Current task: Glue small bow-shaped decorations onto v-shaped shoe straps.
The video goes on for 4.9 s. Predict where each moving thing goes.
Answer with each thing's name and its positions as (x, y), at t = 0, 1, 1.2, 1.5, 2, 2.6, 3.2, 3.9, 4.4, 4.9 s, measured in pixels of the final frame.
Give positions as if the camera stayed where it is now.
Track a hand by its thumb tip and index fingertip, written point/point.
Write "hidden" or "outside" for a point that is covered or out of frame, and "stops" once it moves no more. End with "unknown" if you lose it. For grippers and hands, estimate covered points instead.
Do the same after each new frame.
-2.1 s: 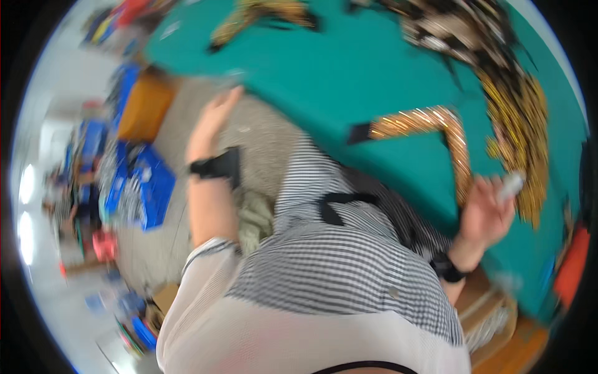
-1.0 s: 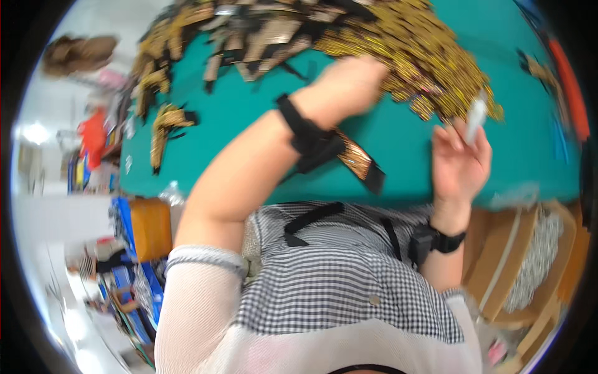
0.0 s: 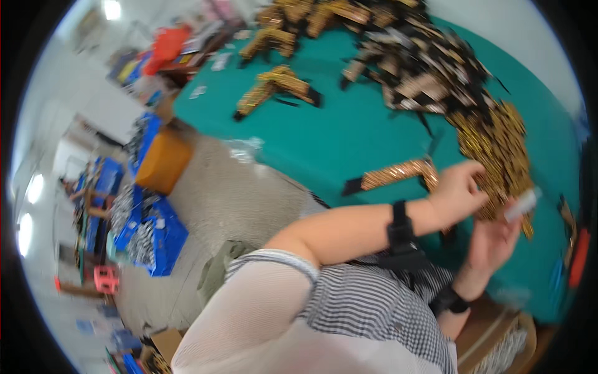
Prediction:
white glue bottle: (522, 204) (469, 167) (467, 179) (461, 173) (458, 171) (454, 171) (454, 169) (478, 162) stops
gold rhinestone bow: (488, 192) (434, 203) (414, 179) (414, 182) (413, 182) (413, 183) (412, 183) (424, 168) stops
left hand: (484, 197)/(480, 171) (421, 190)/(428, 181) (402, 168)/(406, 164) stops
right hand: (520, 223)/(519, 199) (480, 177)/(474, 172) (481, 181)/(476, 176) (472, 172)/(469, 169) (466, 167)/(466, 164) (460, 171)/(463, 162) (459, 172)/(463, 161) (491, 166)/(481, 160) stops

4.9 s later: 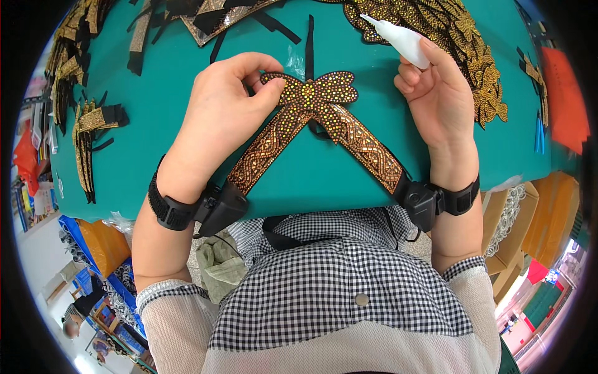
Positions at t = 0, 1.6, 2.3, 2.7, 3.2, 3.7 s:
left hand: (277, 84)/(274, 72) (295, 101)/(310, 78) (303, 129)/(317, 107) (303, 132)/(316, 103) (298, 127)/(314, 96) (289, 118)/(303, 84)

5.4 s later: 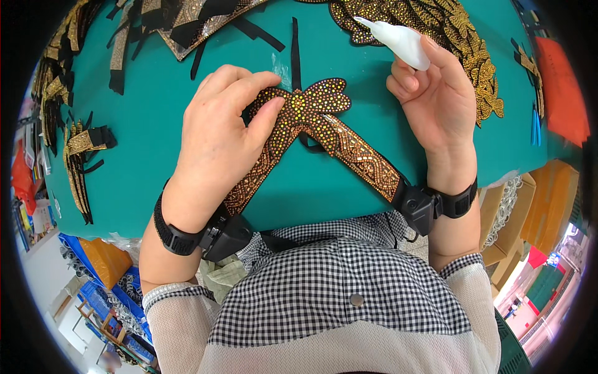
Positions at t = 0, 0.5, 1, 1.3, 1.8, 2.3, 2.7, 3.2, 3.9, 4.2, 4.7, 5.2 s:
white glue bottle: hidden (403, 38) (423, 41) (421, 34) (411, 21) (432, 21) (430, 24) (429, 22) (429, 25) (425, 22) stops
gold V-shaped shoe strap: (306, 122) (306, 122) (306, 122) (306, 122) (306, 122) (284, 107) (294, 168) (272, 148) (233, 121) (250, 121) stops
gold rhinestone bow: (298, 104) (301, 105) (305, 106) (305, 106) (305, 106) (284, 92) (291, 154) (264, 121) (228, 98) (234, 100) stops
left hand: (275, 103)/(273, 82) (277, 105)/(289, 83) (298, 137)/(315, 115) (296, 141)/(314, 113) (264, 146)/(258, 104) (239, 166)/(220, 138) (234, 211)/(206, 210) (229, 200)/(199, 188) (214, 173)/(186, 151) (237, 175)/(202, 139) (287, 165)/(263, 93) (276, 168)/(261, 104)

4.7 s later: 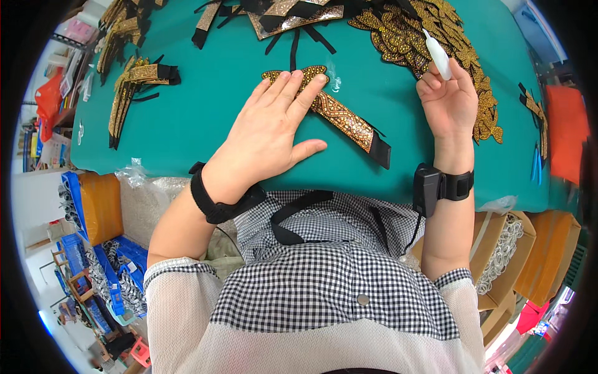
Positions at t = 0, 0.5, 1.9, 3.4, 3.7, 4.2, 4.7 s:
white glue bottle: (438, 56) (436, 57) (438, 64) (438, 67) (438, 66) (441, 70) (450, 77)
gold V-shaped shoe strap: (308, 92) (308, 92) (126, 81) (133, 76) (135, 72) (134, 75) (125, 73)
gold rhinestone bow: (295, 76) (295, 76) (118, 77) (127, 72) (128, 70) (129, 72) (121, 69)
left hand: (318, 141)/(318, 77) (310, 139)/(316, 82) (113, 106)/(108, 104) (122, 105)/(117, 102) (130, 107)/(109, 97) (134, 107)/(118, 93) (122, 102)/(113, 94)
right hand: (455, 62)/(440, 57) (454, 62)/(439, 60) (453, 66)/(441, 62) (453, 67)/(440, 64) (454, 67)/(440, 64) (455, 70)/(440, 63) (462, 78)/(449, 70)

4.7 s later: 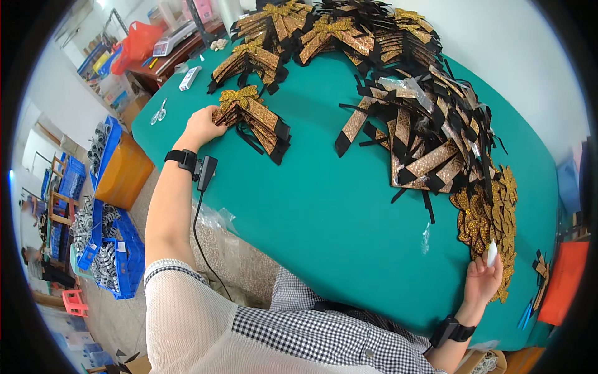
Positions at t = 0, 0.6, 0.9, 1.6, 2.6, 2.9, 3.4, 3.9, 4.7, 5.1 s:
white glue bottle: (491, 253) (490, 264) (491, 268) stops
gold V-shaped shoe strap: (241, 101) (244, 64) (230, 31) (241, 42) (240, 31) (241, 34) (243, 35) (248, 30) stops
gold rhinestone bow: (239, 94) (242, 57) (227, 27) (239, 37) (238, 27) (238, 30) (241, 29) (247, 24) stops
small stack of gold straps with bows: (243, 109) (245, 71) (233, 39) (243, 49) (242, 38) (243, 40) (246, 39) (250, 33) stops
left hand: (225, 128)/(219, 111) (222, 88)/(221, 70) (220, 56)/(215, 49) (231, 62)/(227, 54) (228, 46)/(224, 48) (233, 50)/(223, 48) (233, 55)/(219, 44) (217, 66)/(212, 61) (219, 57)/(215, 51) (221, 57)/(215, 50)

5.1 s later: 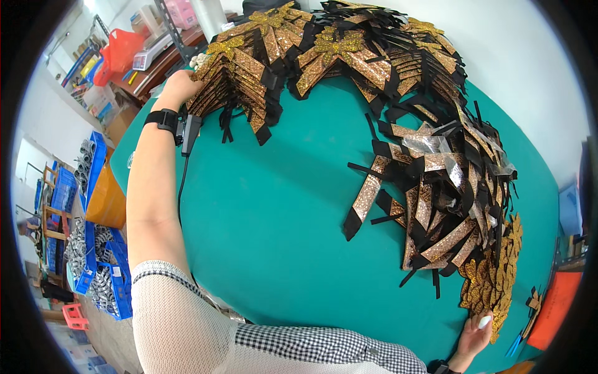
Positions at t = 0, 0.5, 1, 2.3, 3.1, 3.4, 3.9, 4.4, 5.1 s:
white glue bottle: (485, 322) (485, 322) (485, 322) (504, 314) (495, 316) (494, 317) (497, 319) stops
gold V-shaped shoe strap: hidden hidden hidden hidden hidden hidden (495, 194) (557, 236) (418, 324)
left hand: (199, 84)/(192, 73) (203, 63)/(213, 46) (212, 67)/(227, 48) (174, 68)/(175, 59) (479, 178)/(475, 170) (484, 223)/(492, 218) (484, 218)/(488, 212) (550, 230)/(567, 232) (417, 322)/(431, 313)
right hand: (492, 319)/(490, 311) (493, 318)/(491, 311) (493, 319)/(491, 311) (505, 318)/(504, 310) (499, 318)/(499, 312) (499, 319)/(496, 314) (502, 319)/(499, 317) stops

